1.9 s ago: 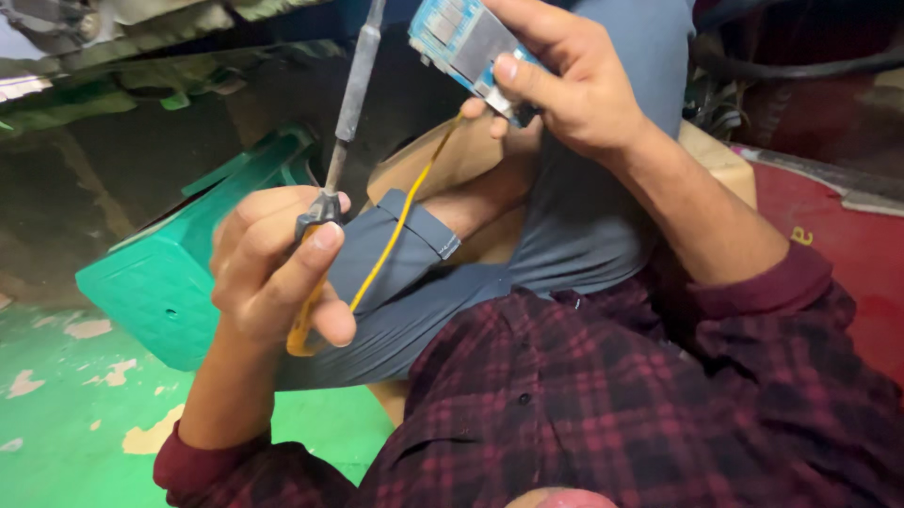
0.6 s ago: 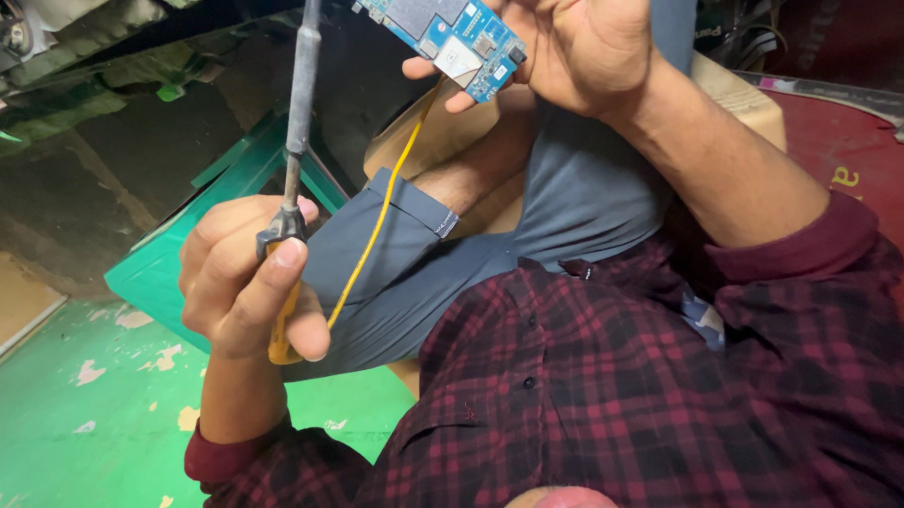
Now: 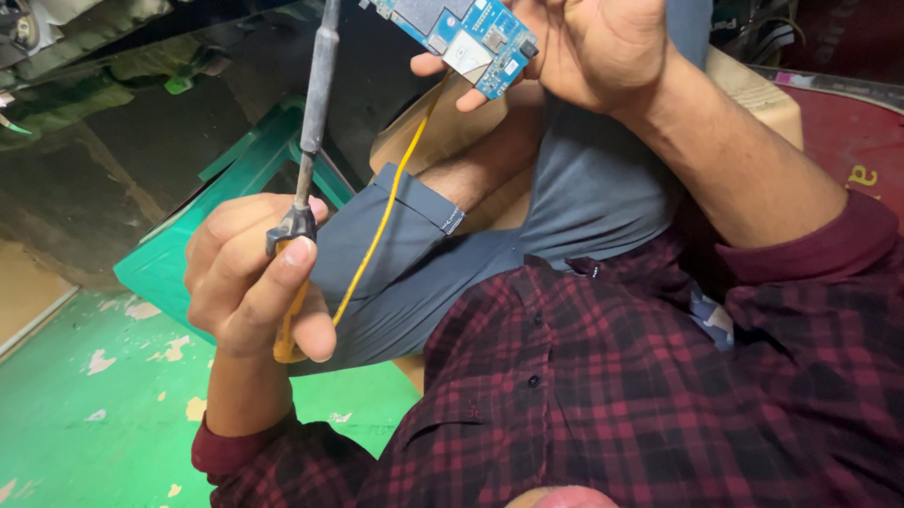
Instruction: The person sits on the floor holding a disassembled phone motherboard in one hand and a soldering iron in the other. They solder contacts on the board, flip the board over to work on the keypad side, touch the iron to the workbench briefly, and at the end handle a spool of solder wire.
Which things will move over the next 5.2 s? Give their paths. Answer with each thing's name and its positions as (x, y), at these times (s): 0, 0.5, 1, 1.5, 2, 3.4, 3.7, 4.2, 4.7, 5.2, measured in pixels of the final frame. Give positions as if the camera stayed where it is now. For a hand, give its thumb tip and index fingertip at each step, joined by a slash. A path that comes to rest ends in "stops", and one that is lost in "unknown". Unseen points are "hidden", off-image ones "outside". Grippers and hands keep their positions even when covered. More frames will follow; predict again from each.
blue phone circuit board: (452, 20) (458, 46) (440, 81) (354, 57) (362, 4) (297, 19) (295, 21) (318, 19) (373, 61) (378, 54)
yellow-handled soldering iron: (298, 222) (310, 236) (343, 270) (121, 358) (71, 317) (250, 286) (218, 266) (127, 353) (103, 194) (121, 208)
left hand: (336, 352)/(310, 241) (347, 354)/(319, 251) (365, 384)/(347, 289) outside/(139, 373) (134, 493)/(95, 329) (263, 442)/(259, 299) (183, 424)/(220, 278) outside/(100, 371) outside/(59, 198) outside/(82, 219)
right hand: outside outside/(467, 35) (558, 9)/(444, 61) outside/(395, 87) outside/(419, 49) outside outside/(312, 2) outside (403, 17)/outside outside

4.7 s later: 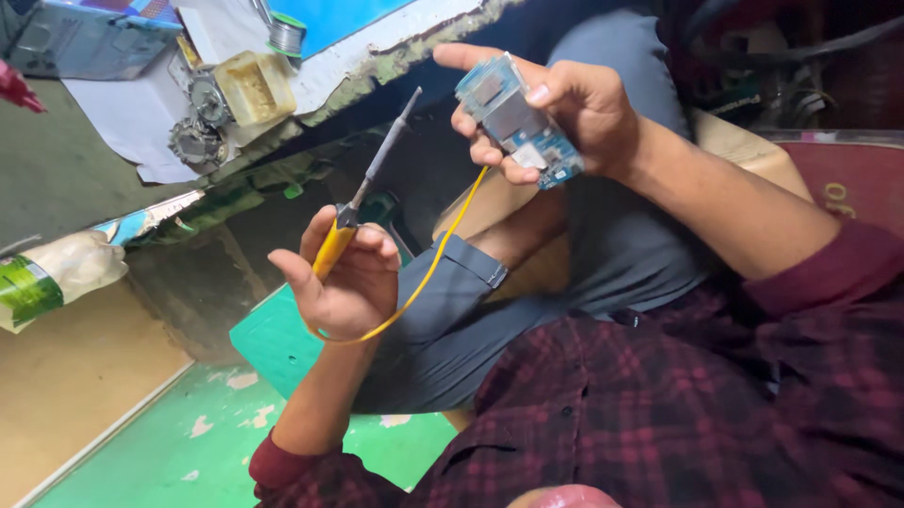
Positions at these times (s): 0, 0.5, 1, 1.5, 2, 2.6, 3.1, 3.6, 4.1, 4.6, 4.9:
blue phone circuit board: (517, 121) (519, 118) (558, 124) (568, 124) (565, 127) (566, 126) (566, 125) (562, 124) (579, 104) (585, 94) (586, 94)
yellow-handled soldering iron: (347, 216) (358, 223) (451, 273) (517, 260) (516, 257) (517, 255) (518, 253) (516, 255) (251, 175) (238, 163) (232, 157)
left hand: (270, 261)/(330, 216) (276, 256)/(344, 226) (384, 347)/(441, 279) (508, 304)/(516, 274) (507, 301)/(515, 273) (512, 303)/(515, 269) (513, 299)/(519, 268) (513, 301)/(518, 270) (292, 226)/(257, 183) (265, 191)/(236, 161) (256, 188)/(231, 157)
right hand: (540, 95)/(450, 60) (508, 38)/(459, 87) (510, 44)/(514, 112) (511, 64)/(519, 112) (508, 56)/(523, 119) (509, 56)/(525, 119) (511, 59)/(517, 115) (509, 61)/(523, 117) (522, 24)/(541, 91) (534, 11)/(547, 78) (535, 8)/(547, 78)

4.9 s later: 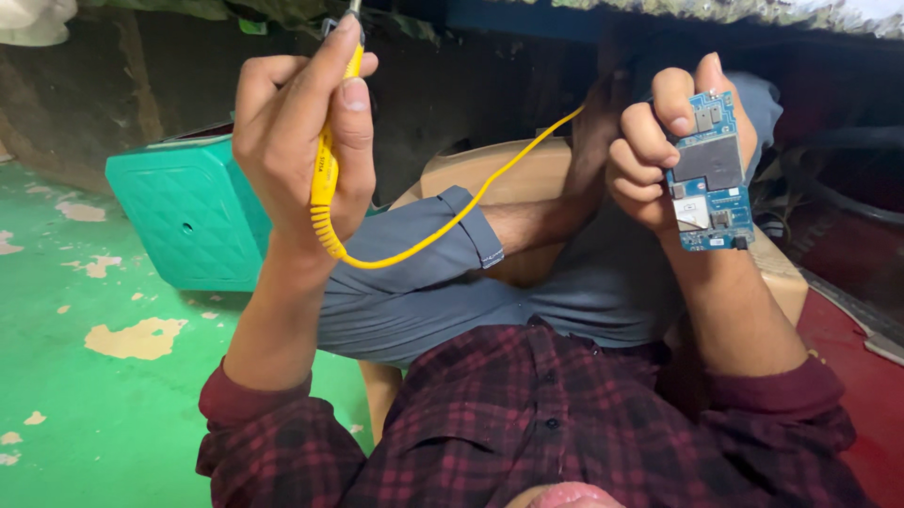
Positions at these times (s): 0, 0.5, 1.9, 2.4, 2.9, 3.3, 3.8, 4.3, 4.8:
blue phone circuit board: (709, 171) (707, 170) (680, 184) stops
yellow-handled soldering iron: (349, 24) (317, 19) (584, 289) stops
left hand: (355, 80)/(350, 25) (306, 98)/(299, 30) (568, 350)/(578, 302) (571, 351)/(584, 304) stops
right hand: (713, 57)/(690, 136) (712, 59)/(687, 136) (688, 82)/(656, 155) stops

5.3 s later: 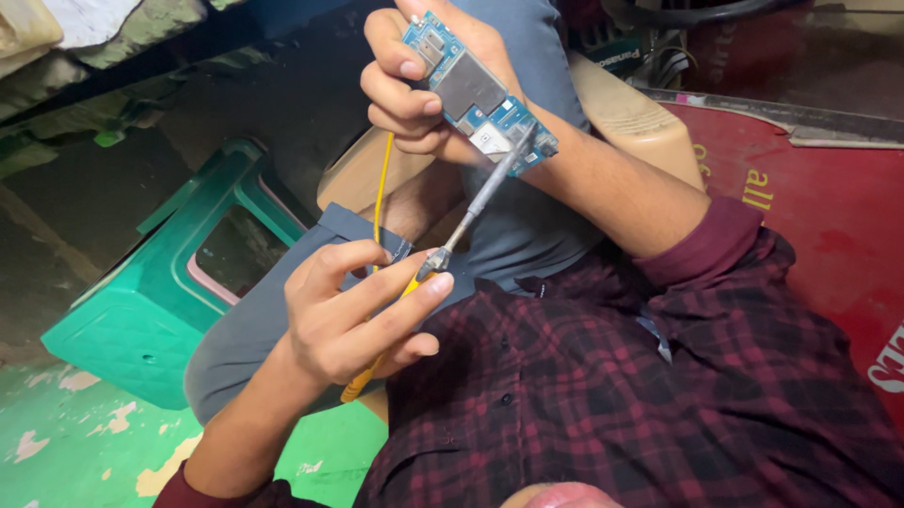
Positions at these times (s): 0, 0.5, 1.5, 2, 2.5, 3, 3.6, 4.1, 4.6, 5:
yellow-handled soldering iron: (438, 260) (437, 258) (435, 264) (436, 264) (433, 269) (434, 265) (437, 261) (426, 262) (438, 265) (420, 265)
left hand: (447, 333)/(444, 276) (449, 334)/(443, 276) (444, 336)/(440, 280) (447, 337)/(444, 281) (447, 350)/(442, 285) (447, 351)/(437, 281) (448, 349)/(443, 278) (443, 355)/(435, 280) (452, 354)/(443, 281) (442, 362)/(429, 283)

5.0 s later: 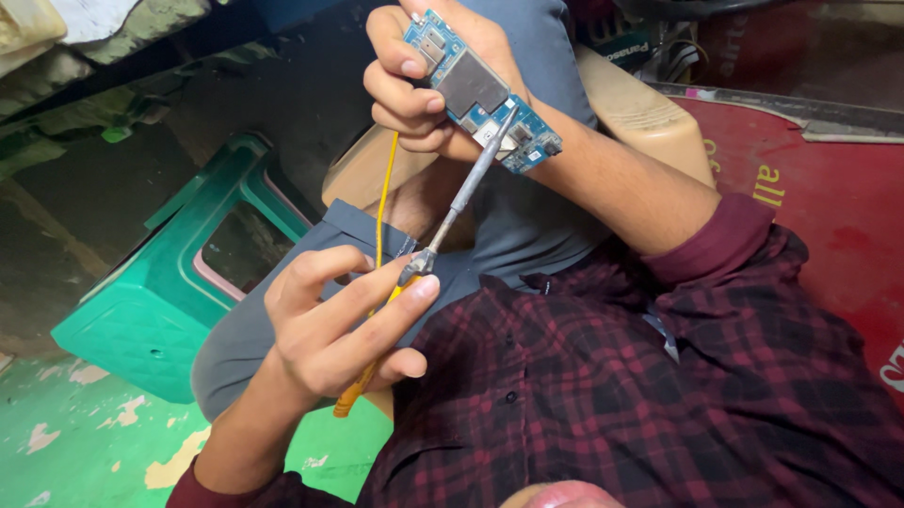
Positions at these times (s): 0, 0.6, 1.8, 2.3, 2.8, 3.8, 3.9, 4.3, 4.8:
yellow-handled soldering iron: (421, 262) (441, 264) (440, 257) (445, 261) (442, 263) (401, 283) (400, 291) (412, 291) (405, 288)
left hand: (442, 356)/(430, 279) (453, 352)/(444, 281) (452, 339)/(446, 277) (456, 342)/(450, 278) (454, 346)/(448, 281) (424, 371)/(413, 300) (426, 365)/(413, 306) (405, 317)/(416, 308) (393, 313)/(410, 303)
right hand: outside/(430, 78) outside/(433, 80) outside/(433, 79) outside/(433, 79) outside/(433, 79) (417, 19)/(434, 75) (428, 21)/(440, 72) (438, 29)/(441, 84) (432, 50)/(443, 86)

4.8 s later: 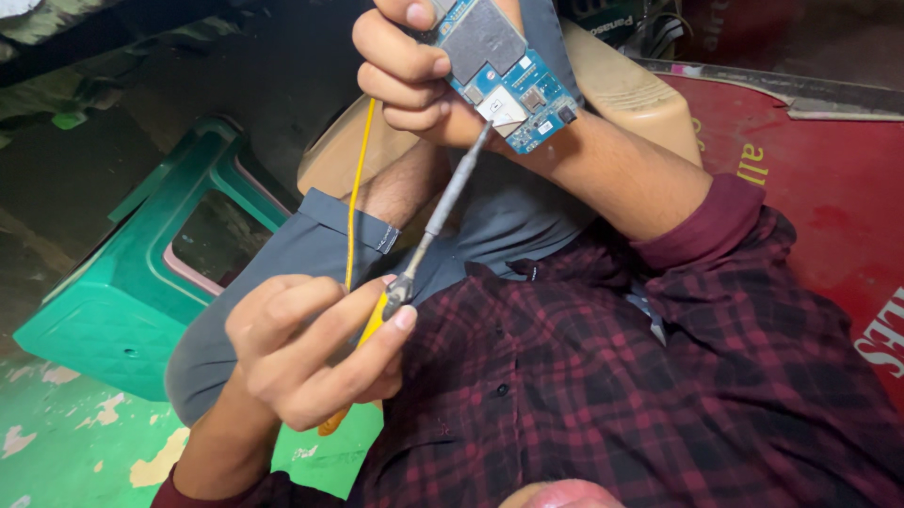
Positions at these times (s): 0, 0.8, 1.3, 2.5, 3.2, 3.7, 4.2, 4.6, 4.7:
yellow-handled soldering iron: (400, 289) (427, 278) (431, 276) (434, 277) (432, 281) (433, 279) (434, 278) (433, 280) (428, 283)
left hand: (386, 319)/(407, 309) (418, 322)/(435, 296) (419, 321)/(437, 292) (421, 326)/(436, 293) (417, 323)/(436, 295) (421, 323)/(436, 295) (422, 328)/(437, 297) (422, 328)/(436, 296) (415, 332)/(430, 301)

